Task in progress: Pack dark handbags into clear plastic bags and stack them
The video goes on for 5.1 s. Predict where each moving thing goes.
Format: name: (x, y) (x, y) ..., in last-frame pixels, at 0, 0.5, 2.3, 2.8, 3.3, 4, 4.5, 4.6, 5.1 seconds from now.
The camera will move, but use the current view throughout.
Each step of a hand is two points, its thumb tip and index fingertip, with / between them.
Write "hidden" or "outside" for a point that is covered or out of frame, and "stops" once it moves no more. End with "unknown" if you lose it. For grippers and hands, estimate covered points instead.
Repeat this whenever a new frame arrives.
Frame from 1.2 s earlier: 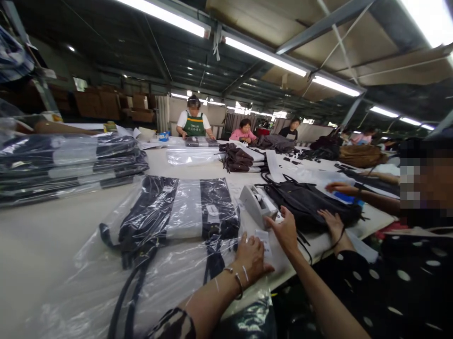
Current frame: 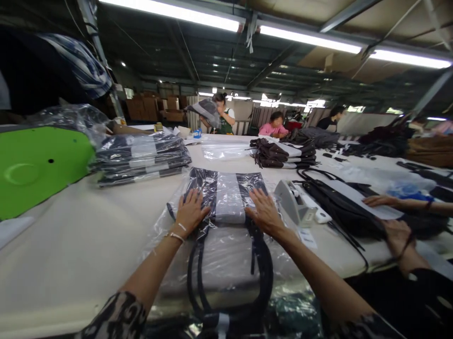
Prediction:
dark handbag in clear plastic bag: (226, 217) (228, 219) hidden hidden hidden (220, 215) (222, 216) (224, 219) (217, 218)
left hand: (208, 206)/(204, 193) (173, 195)/(165, 197) unknown
right hand: (247, 208)/(250, 194) (241, 214)/(245, 202) unknown

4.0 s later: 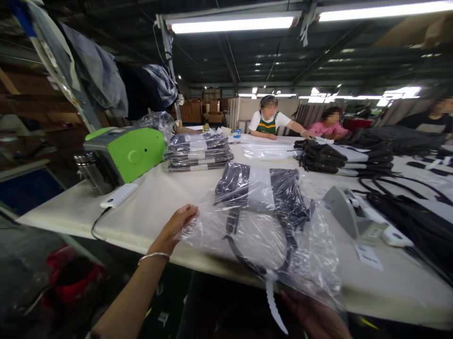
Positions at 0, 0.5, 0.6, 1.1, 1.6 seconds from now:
left hand: (199, 209)/(194, 211) (203, 225)/(199, 216) (190, 219)/(185, 214) (277, 320)/(285, 309) (252, 265)/(255, 251)
right hand: (296, 282)/(295, 275) (300, 284)/(299, 289) (306, 283)/(302, 282) (284, 241)/(275, 241) (252, 275)/(240, 260)

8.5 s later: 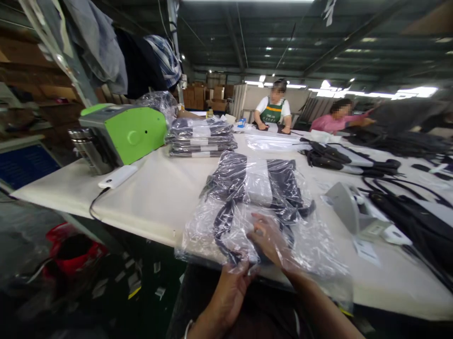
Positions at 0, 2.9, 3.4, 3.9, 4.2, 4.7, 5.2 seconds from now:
dark handbag in clear plastic bag: (256, 200) (268, 191) (265, 190) (266, 192) (271, 190) (266, 187) (262, 187)
left hand: (247, 256)/(247, 248) (196, 232)/(193, 237) (208, 247)/(204, 261) unknown

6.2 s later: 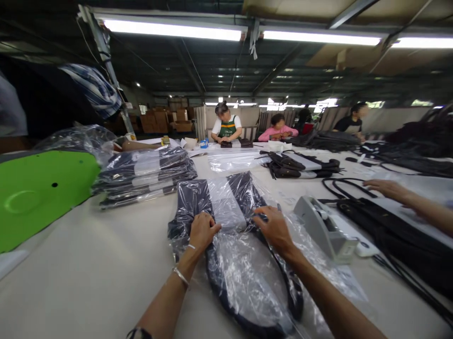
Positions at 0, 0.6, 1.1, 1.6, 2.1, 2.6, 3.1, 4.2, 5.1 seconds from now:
dark handbag in clear plastic bag: (230, 234) (228, 228) (229, 230) (232, 231) (229, 234) (227, 230) (231, 231) (218, 230) (223, 230)
piece of clear tape: hidden hidden (356, 237) (369, 267) (219, 225) (223, 228) hidden hidden hidden
right hand: (258, 216)/(256, 214) (339, 222)/(339, 230) (356, 232)/(360, 236) (355, 262)/(372, 271) (223, 229)/(228, 230) (225, 225)/(233, 211) (249, 215)/(255, 192) (267, 228)/(279, 236) (263, 212)/(261, 201)

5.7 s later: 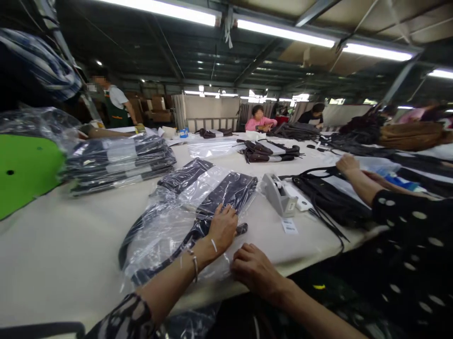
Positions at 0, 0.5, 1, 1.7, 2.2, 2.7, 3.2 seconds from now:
dark handbag in clear plastic bag: (191, 209) (190, 215) (196, 212) (194, 214) (189, 210) (178, 212) (184, 218)
left hand: (237, 230)/(237, 221) (232, 230)/(233, 219) (234, 232)/(236, 220) (181, 324)/(193, 314) (180, 330)/outside (137, 286)/(148, 303) (138, 266)/(161, 265)
right hand: (231, 274)/(233, 274) (226, 279)/(229, 281) (222, 281)/(225, 284) (187, 266)/(173, 244) (166, 250)/(155, 236) (191, 261)/(181, 247) (174, 300)/(163, 300)

